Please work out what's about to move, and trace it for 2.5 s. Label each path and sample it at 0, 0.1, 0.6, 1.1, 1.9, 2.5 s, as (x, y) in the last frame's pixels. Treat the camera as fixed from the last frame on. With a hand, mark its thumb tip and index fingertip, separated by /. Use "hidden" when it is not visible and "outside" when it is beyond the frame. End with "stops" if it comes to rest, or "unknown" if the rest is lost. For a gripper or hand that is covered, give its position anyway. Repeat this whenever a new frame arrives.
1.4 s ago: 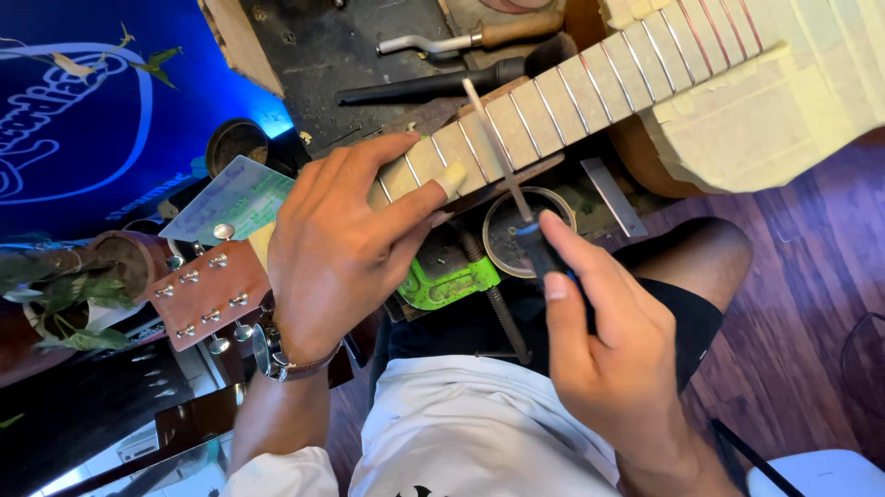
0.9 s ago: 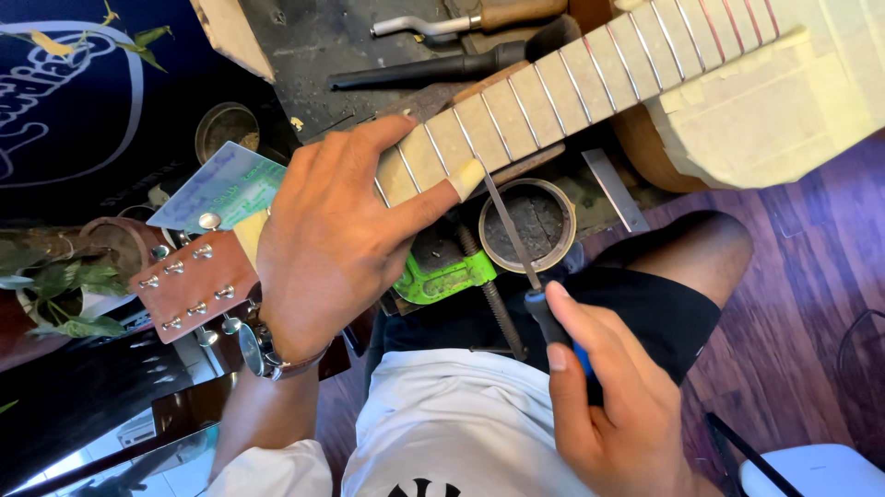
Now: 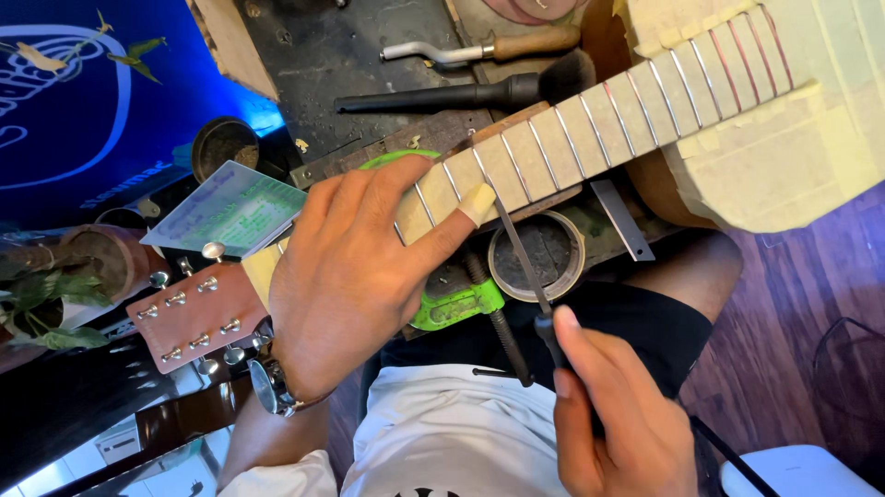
metal file with black and blue handle: (535, 287) (531, 274) (501, 215) (534, 284) (546, 302) (527, 292)
left hand: (396, 248)/(461, 209) (387, 257)/(463, 212) (404, 244)/(458, 212) (403, 248)/(474, 209) (403, 235)/(455, 212) (445, 225)/(436, 223)
right hand: (571, 366)/(562, 307) (561, 355)/(548, 298) (527, 320)/(512, 239) (573, 367)/(561, 308) (589, 379)/(576, 308) (557, 373)/(548, 309)

